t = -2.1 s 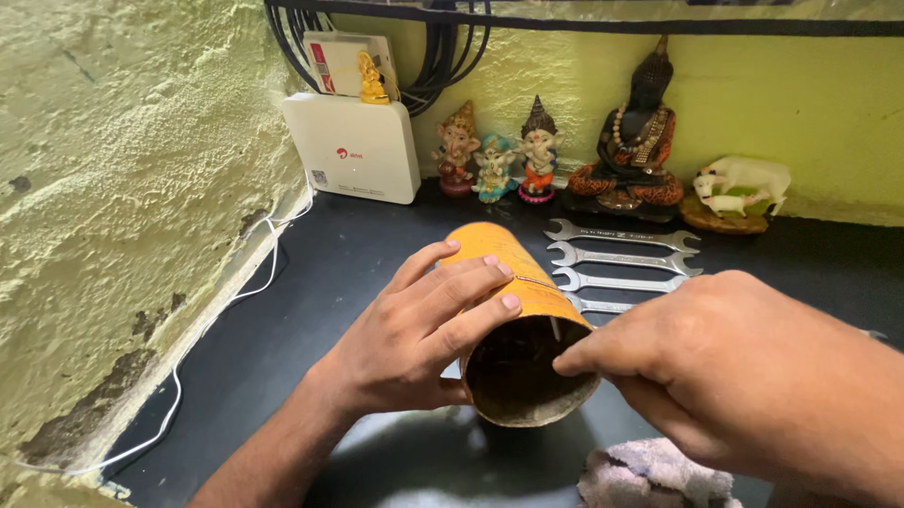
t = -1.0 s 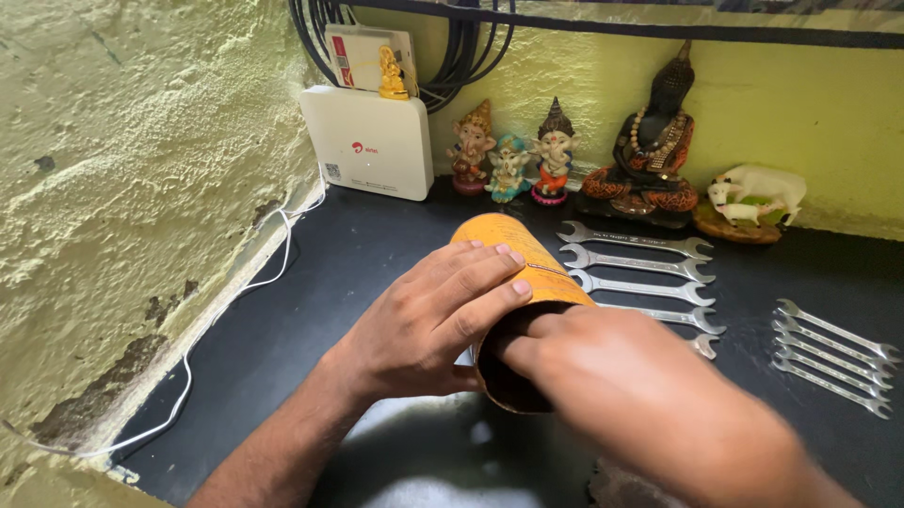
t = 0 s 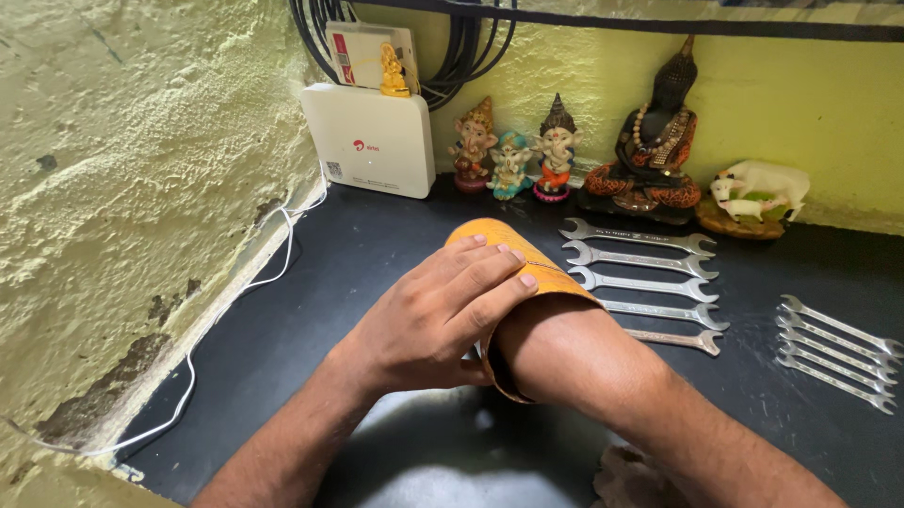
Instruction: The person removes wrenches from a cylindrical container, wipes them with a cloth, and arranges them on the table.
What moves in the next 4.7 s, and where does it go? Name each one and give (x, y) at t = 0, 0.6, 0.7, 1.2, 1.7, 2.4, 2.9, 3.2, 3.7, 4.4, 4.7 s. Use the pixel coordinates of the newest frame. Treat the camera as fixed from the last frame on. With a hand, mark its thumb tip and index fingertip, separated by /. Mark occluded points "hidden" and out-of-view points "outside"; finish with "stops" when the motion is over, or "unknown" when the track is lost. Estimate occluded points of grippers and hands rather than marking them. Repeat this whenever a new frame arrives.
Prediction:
orange cylindrical container: (514, 282) (513, 289) (514, 288) (517, 294) (511, 299) (483, 282) (454, 248) stops
small silver wrench: hidden hidden hidden hidden hidden (594, 297) (578, 278) (586, 269) (677, 416) (658, 371) (701, 434)
pink cloth: (630, 481) (630, 481) (630, 481) (630, 481) (630, 481) (630, 481) (630, 481) (630, 481) (630, 481) (630, 481) (752, 486)
left hand: (505, 367)/(530, 278) (504, 359)/(537, 290) (503, 355)/(536, 289) (510, 366)/(529, 281) (497, 354)/(511, 261) (467, 338)/(451, 214) (462, 271)/(405, 168) (462, 265)/(362, 163) (637, 434)/(666, 362) (662, 379)/(671, 378) (696, 440)/(704, 441)
right hand: (495, 354)/(490, 345) (494, 342)/(487, 335) (490, 350)/(484, 341) (502, 351)/(498, 343) (582, 357)/(553, 336) (631, 308)/(615, 272) (620, 273)/(603, 246) (619, 259)/(595, 242) (731, 405)/(718, 383) (728, 492)/(708, 398) (760, 418)/(741, 414)

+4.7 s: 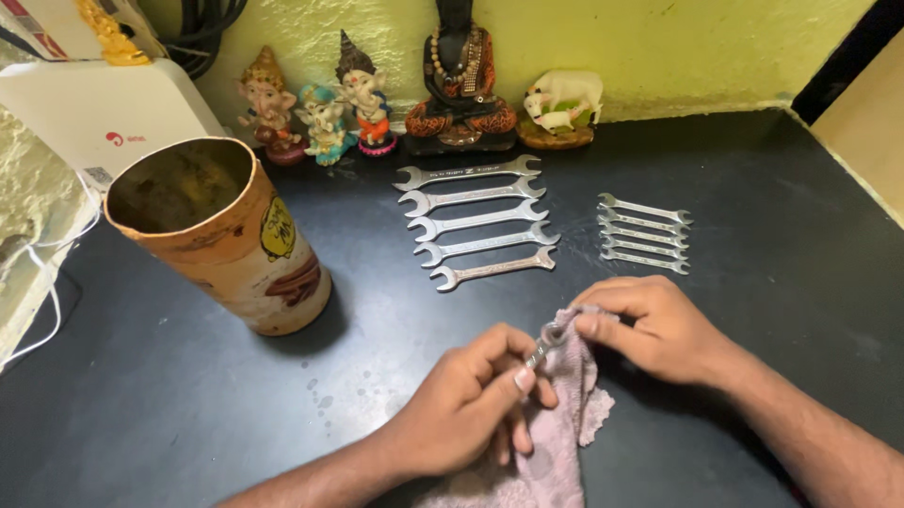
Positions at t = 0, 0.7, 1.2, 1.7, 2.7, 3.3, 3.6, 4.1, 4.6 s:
small silver wrench: (531, 364) (517, 354) (521, 369) (518, 367) (512, 353) (521, 354) (521, 351) (528, 357) (528, 355)
left hand: (526, 373)/(537, 369) (519, 359)/(529, 353) (529, 381)/(543, 377) (523, 374)/(538, 381) (513, 357)/(516, 372) (528, 364)/(535, 358) (525, 360)/(532, 360) (522, 365)/(534, 381) (521, 365)/(527, 385)
right hand: (586, 324)/(575, 324) (577, 298)/(564, 292) (558, 350)/(542, 299) (554, 359)/(545, 350) (575, 339)/(539, 307) (562, 338)/(540, 339) (565, 337)/(547, 326) (571, 343)/(562, 333) (577, 338)/(555, 330)

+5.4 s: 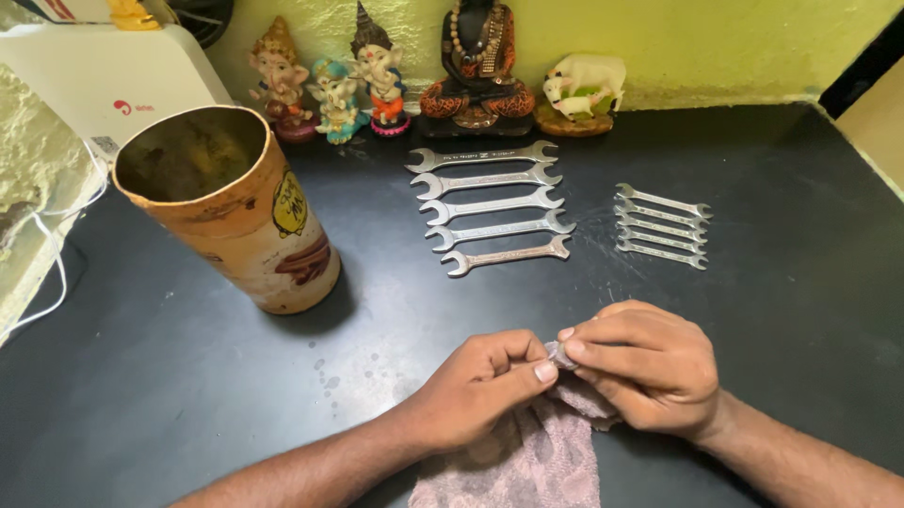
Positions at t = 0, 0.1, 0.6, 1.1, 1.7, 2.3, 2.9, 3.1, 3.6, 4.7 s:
small silver wrench: (544, 360) (545, 360) (550, 361) (555, 362) (525, 367) (524, 378) (527, 381) (543, 368) hidden hidden
left hand: (546, 369)/(548, 389) (551, 370)/(545, 394) (565, 368)/(577, 412) (549, 364)/(553, 403) (561, 378)/(551, 388) (568, 424)/(544, 398) (567, 391)/(559, 410) (561, 376)/(542, 409) (541, 361)/(538, 407) (528, 331)/(514, 349)
right hand: (579, 366)/(573, 344) (587, 368)/(571, 347) (562, 386)/(580, 354) (566, 398)/(542, 347) (589, 341)/(575, 320) (582, 377)/(570, 358) (582, 378)/(574, 367) (581, 367)/(571, 361) (573, 360)/(564, 346) (541, 388)/(518, 329)

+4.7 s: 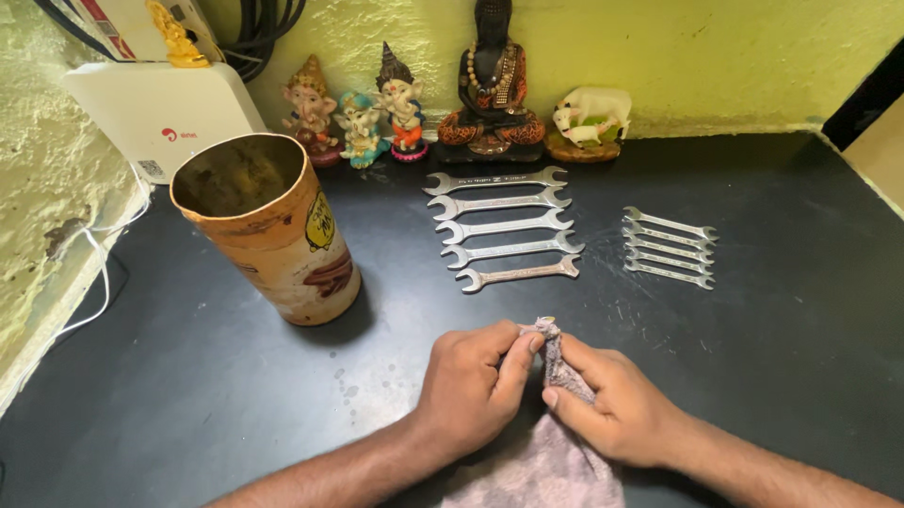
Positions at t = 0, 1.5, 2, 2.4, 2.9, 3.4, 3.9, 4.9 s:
pink cloth: (548, 444) (569, 425) (584, 435) (580, 446) (605, 438) (602, 384) (583, 433) (602, 421)
left hand: (535, 339)/(522, 356) (543, 349)/(515, 372) (549, 368)/(537, 408) (536, 339)/(541, 377) (541, 345)/(513, 359) (565, 439)/(542, 449) (552, 371)/(549, 401) (543, 361)/(532, 373)
right hand: (548, 394)/(527, 340) (562, 357)/(543, 302) (582, 360)/(563, 340) (547, 362)/(521, 312) (543, 398)/(562, 384) (586, 417)/(584, 401) (580, 382)/(540, 332) (548, 353)/(551, 345)

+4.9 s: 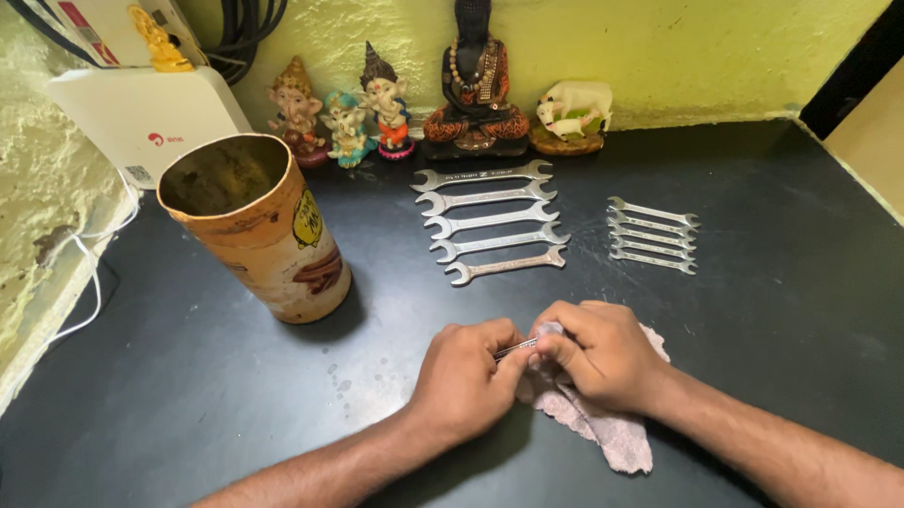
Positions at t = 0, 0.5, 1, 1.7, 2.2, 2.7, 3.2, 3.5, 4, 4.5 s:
small silver wrench: (511, 350) (507, 348) hidden hidden (508, 335) (518, 317) hidden hidden hidden hidden
pink cloth: (590, 406) (591, 405) (598, 410) (590, 437) (606, 359) (634, 307) (608, 299) (632, 308) (624, 313) (644, 318)
left hand: (531, 349)/(521, 362) (535, 347)/(520, 356) (533, 348)/(540, 374) (533, 373)/(527, 376) (509, 342)/(495, 353) (518, 330)/(535, 337) (523, 348)/(525, 363) (524, 346)/(540, 345) (536, 363)/(526, 368) (513, 386)/(525, 358)
right hand: (536, 342)/(539, 334) (541, 334)/(534, 324) (558, 363)/(542, 328) (556, 358)/(551, 372) (651, 291)/(635, 283) (573, 373)/(557, 336) (565, 344)/(557, 317) (552, 361)/(534, 330) (552, 352)/(537, 333) (548, 365)/(567, 368)

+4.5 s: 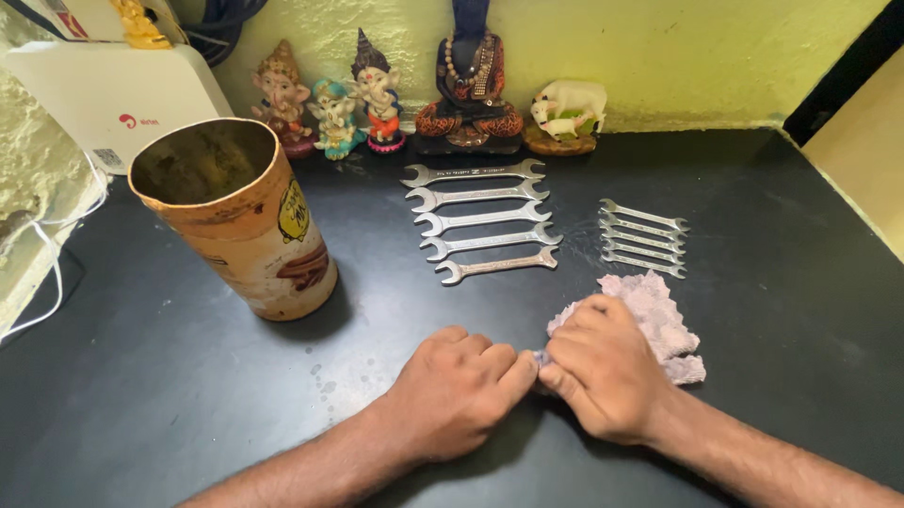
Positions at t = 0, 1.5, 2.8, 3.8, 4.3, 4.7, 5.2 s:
small silver wrench: hidden (522, 363) hidden hidden (517, 324) hidden hidden
pink cloth: (643, 325) (638, 310) (578, 369) (607, 346) (611, 330) (576, 352) (593, 332)
left hand: (508, 393)/(521, 364) (537, 370)/(517, 375) (541, 373)/(535, 405) (533, 376)/(507, 380) (504, 330)/(502, 340) (528, 361)/(539, 384) (529, 372)/(530, 380)
right hand: (544, 372)/(563, 375) (564, 358)/(550, 336) (550, 360)/(548, 316) (543, 368)/(544, 379) (639, 273)/(608, 277) (546, 364)/(531, 336) (538, 367)/(536, 339)

